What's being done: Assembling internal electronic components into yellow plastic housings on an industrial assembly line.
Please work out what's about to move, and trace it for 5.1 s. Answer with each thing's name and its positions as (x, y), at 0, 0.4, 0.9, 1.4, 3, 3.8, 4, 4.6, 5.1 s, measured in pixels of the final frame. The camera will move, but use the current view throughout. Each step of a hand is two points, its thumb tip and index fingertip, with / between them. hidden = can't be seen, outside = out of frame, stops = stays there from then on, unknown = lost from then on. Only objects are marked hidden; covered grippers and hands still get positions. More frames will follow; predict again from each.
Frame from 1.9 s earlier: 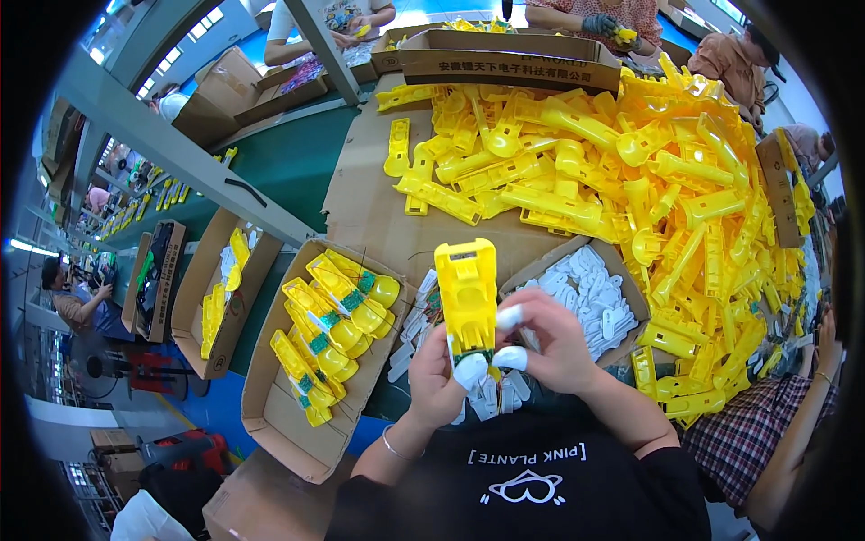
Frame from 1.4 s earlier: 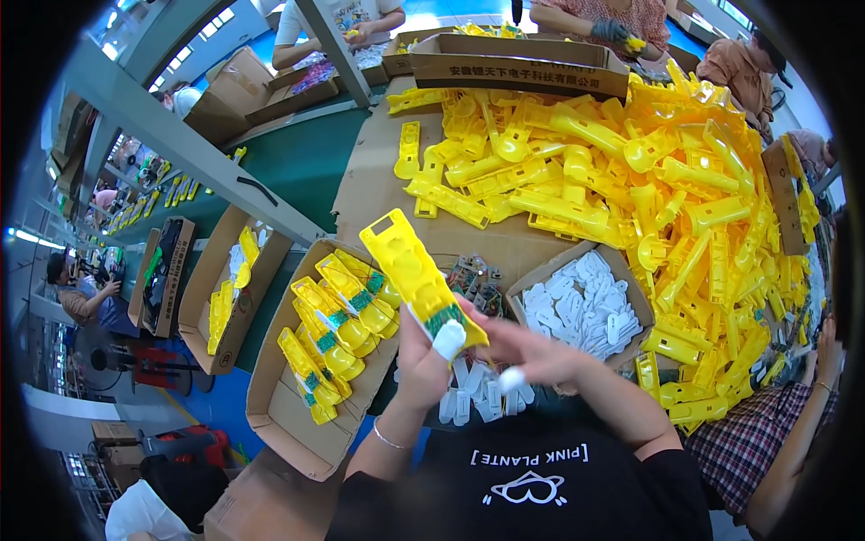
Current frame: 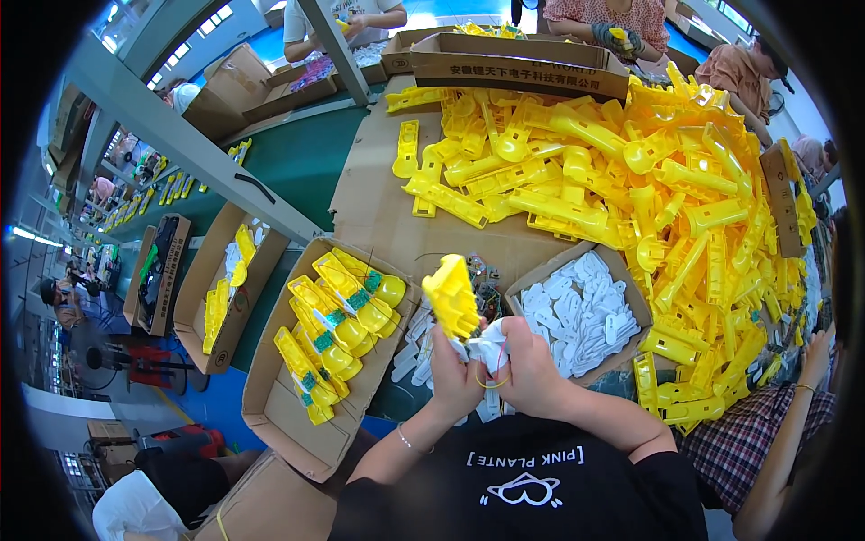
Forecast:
yellow plastic housing: (454, 303) (487, 327) (480, 339) (330, 281) (350, 276) stops
yellow plastic housing: (447, 202) (447, 202) (447, 202) (450, 190) (468, 312) (350, 326) (401, 302) (423, 295) (438, 292)
green circuit board with wires: (473, 338) (467, 359) (458, 386) hidden (355, 281) stops
green circuit board with wires: hidden hidden hidden hidden hidden hidden (480, 313) (480, 316) (455, 334)
small white plastic piece: hidden hidden hidden hidden (490, 347) (378, 356) (425, 340) (439, 323) hidden
left hand: (489, 348)/(459, 313) (482, 373)/(475, 317) (482, 394)/(482, 330) (350, 306)/(315, 287) (491, 356)/(443, 304) (399, 367)/(376, 328) (438, 350)/(425, 304) (456, 337)/(447, 299) (420, 335)/(447, 295)
right hand: (482, 360)/(501, 326) (521, 305)/(505, 273) (512, 327)/(499, 289) (466, 217)/(462, 192) (488, 343)/(488, 333) (497, 309)/(487, 286) (492, 328)/(486, 293) (494, 322)/(498, 304) (472, 336)/(477, 319)

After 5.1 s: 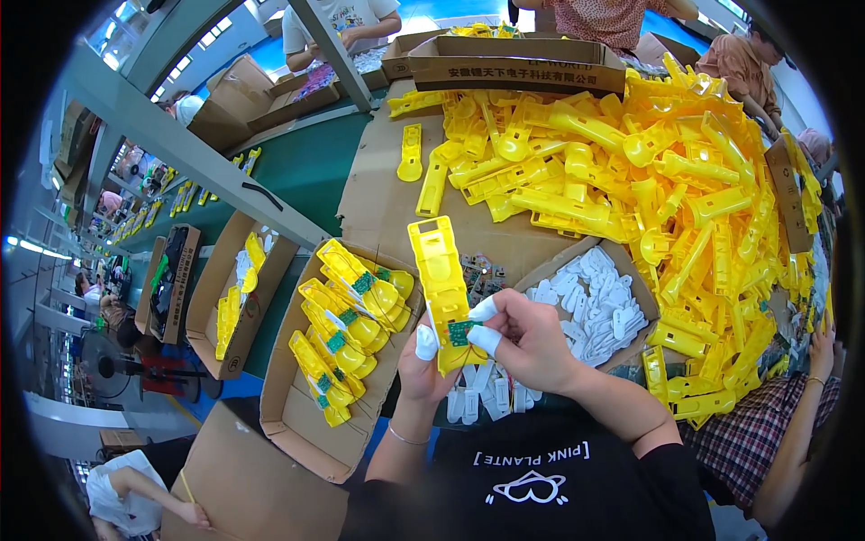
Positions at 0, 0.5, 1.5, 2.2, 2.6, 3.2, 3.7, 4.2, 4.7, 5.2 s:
yellow plastic housing: (443, 292) (442, 293) (461, 293) (466, 300) (463, 302) (435, 272) (437, 265) (422, 263) (435, 281) (454, 287)
green circuit board with wires: (461, 333) (448, 340) (467, 337) (477, 354) (473, 363) hidden hidden hidden (447, 327) (478, 334)
small white plastic piece: hidden hidden (450, 324) hidden hidden (429, 319) (427, 310) (416, 306) (428, 325) (461, 344)
left hand: (427, 335)/(453, 295) (419, 334)/(449, 301) (444, 336)/(465, 303) (481, 354)/(477, 317) (474, 355)/(474, 324) (423, 322)/(410, 269) (437, 309)/(417, 263) (433, 307)/(410, 266) (464, 335)/(453, 297) (497, 346)/(478, 306)
right hand: (478, 334)/(482, 317) (469, 342)/(474, 327) (495, 347)/(487, 335) (507, 356)/(509, 331) (498, 367)/(487, 319) (530, 296)/(535, 288) (525, 313)/(537, 292) (529, 355)/(517, 342) (539, 294)/(555, 280) (490, 361)/(505, 334)

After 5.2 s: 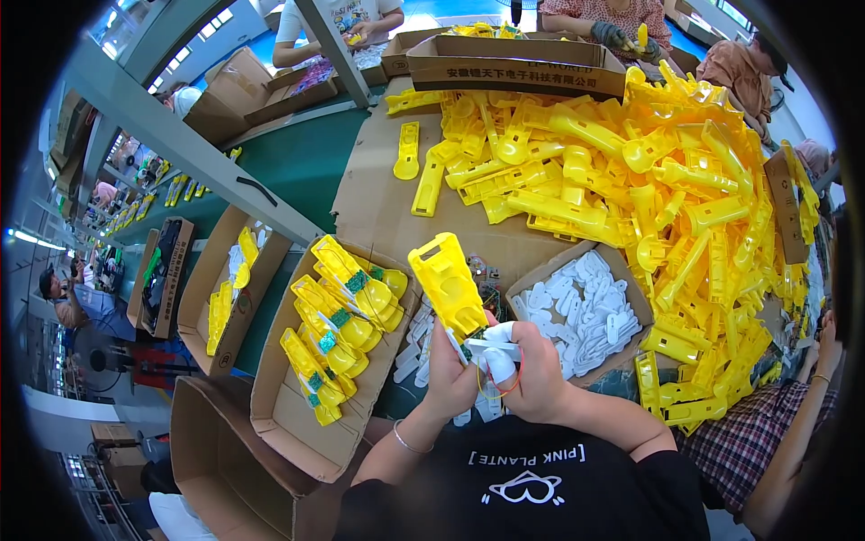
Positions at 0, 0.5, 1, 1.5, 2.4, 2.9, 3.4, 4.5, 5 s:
yellow plastic housing: (450, 288) (449, 292) (458, 302) (482, 327) (510, 325) (430, 318) (309, 396) stops
yellow plastic housing: (557, 207) (557, 207) (557, 207) (557, 207) (557, 207) (557, 207) (538, 202) (501, 254) (463, 301)
green circuit board with wires: (473, 335) (473, 341) (456, 333) (472, 365) hidden hidden hidden (309, 415) (309, 415)
small white plastic piece: (456, 345) (457, 346) (456, 349) (455, 352) (481, 368) (411, 365) hidden hidden hidden
left hand: (492, 348)/(474, 307) (495, 348)/(469, 313) (422, 325)/(475, 315) (443, 355)/(492, 323) (486, 382)/(487, 314) (417, 378)/(399, 333) (311, 410)/(295, 394) (487, 301)/(460, 243) (474, 334)/(467, 298)
right hand: (485, 363)/(500, 337) (482, 361)/(494, 337) (544, 305)/(532, 288) (525, 293)/(534, 292) (530, 305)/(517, 265) (522, 269)/(518, 236) (552, 227)/(539, 190) (549, 319)/(537, 307) (549, 309)/(547, 298)

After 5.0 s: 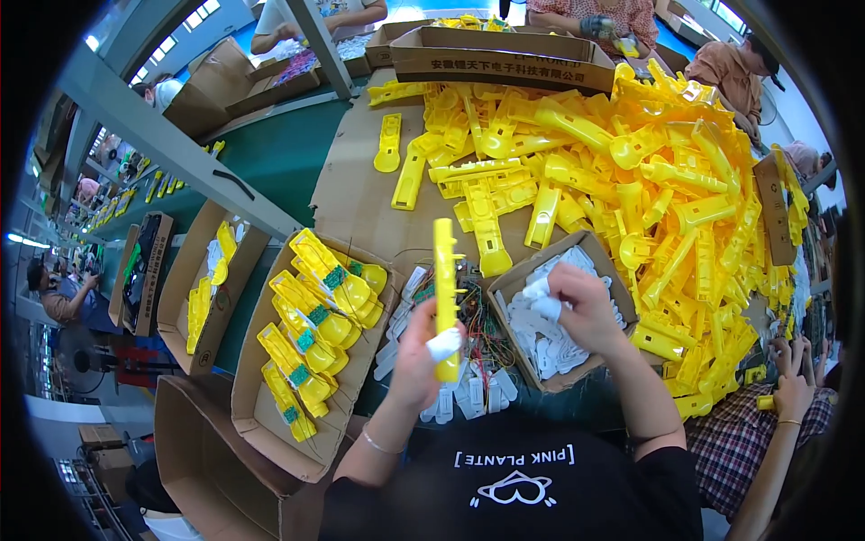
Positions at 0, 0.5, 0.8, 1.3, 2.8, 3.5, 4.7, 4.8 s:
yellow plastic housing: (446, 298) (443, 306) (427, 308) (414, 316) (406, 313) (373, 316) (407, 320) (412, 327)
green circuit board with wires: hidden hidden hidden hidden hidden (434, 327) (456, 332) (454, 332)
small white plastic piece: (531, 295) (486, 357) (472, 328) (449, 351) (417, 329) (392, 334) (437, 355) (446, 364)
left hand: (457, 332)/(450, 295) (477, 353)/(439, 292) (459, 349)/(418, 289) (462, 364)/(403, 306) (417, 330)/(420, 310) (396, 336)/(390, 310) (448, 357)/(423, 316) (454, 363)/(422, 321)
right hand: (535, 307)/(533, 296) (486, 359)/(491, 346) (483, 338)/(485, 332) (456, 361)/(461, 355) (496, 288)/(493, 279) (461, 324)/(456, 321) (467, 331)/(469, 320) (467, 328)/(469, 318)

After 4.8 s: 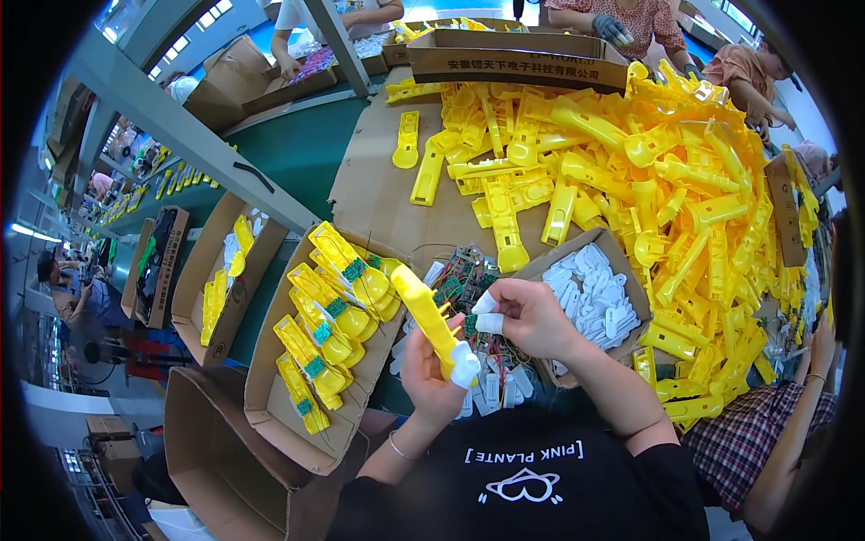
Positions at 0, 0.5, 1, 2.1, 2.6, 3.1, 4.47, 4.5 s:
yellow plastic housing: (430, 319) (444, 293) (436, 286) (454, 297) (404, 257) (382, 237) (461, 281) (461, 281)
green circuit board with wires: (470, 325) (450, 335) (446, 324) (467, 348) (418, 292) (410, 275) hidden hidden
small white plastic piece: (462, 356) hidden hidden (445, 347) (417, 312) (390, 277) (456, 332) (455, 334)
left hand: (470, 355)/(439, 314) (419, 322)/(448, 291) (416, 316)/(441, 289) (476, 350)/(459, 307) (428, 286)/(419, 256) (410, 278)/(400, 240) (484, 335)/(467, 297) (486, 338)/(468, 297)
right hand: (483, 322)/(485, 311) (462, 333)/(468, 320) (471, 329)/(463, 320) (486, 347)/(485, 324) (479, 388)/(467, 368) (465, 356)/(459, 350) (495, 334)/(494, 309) (500, 328)/(496, 302)

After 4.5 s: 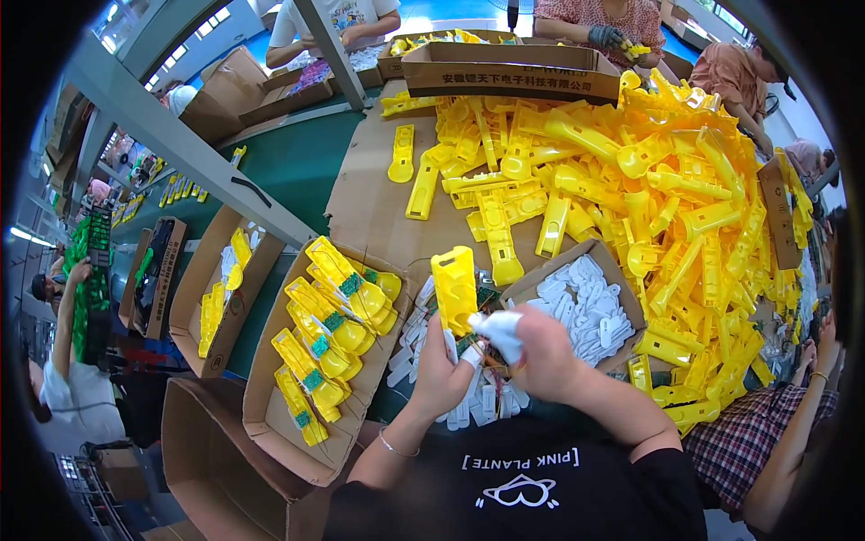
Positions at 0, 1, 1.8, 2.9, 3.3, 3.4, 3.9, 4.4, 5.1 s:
yellow plastic housing: (457, 295) (471, 349) (308, 417) (299, 424) stops
yellow plastic housing: (499, 237) (499, 237) (505, 236) (461, 308) (480, 320) (480, 322) (476, 327) (459, 314) (449, 321)
green circuit board with wires: hidden (456, 393) hidden (305, 438) stops
small white plastic piece: (451, 346) (448, 383) hidden hidden hidden hidden hidden hidden hidden
small white plastic piece: hidden hidden hidden (544, 314) (514, 348) (514, 354) (495, 341) (482, 344) (473, 355)
left hand: (482, 350)/(464, 310) (475, 404)/(476, 347) (307, 429)/(292, 415) (487, 356)/(448, 306) (487, 349)/(485, 317) (473, 343)/(487, 321) (498, 371)/(473, 316) (493, 360)/(454, 308) (484, 369)/(440, 313)
right hand: (496, 341)/(491, 315) (484, 334)/(475, 295) (500, 253)/(509, 193) (556, 318)/(546, 312) (540, 343)/(531, 339) (526, 354)/(513, 342) (502, 346)/(498, 329) (488, 342)/(492, 336) (479, 356)/(485, 351)

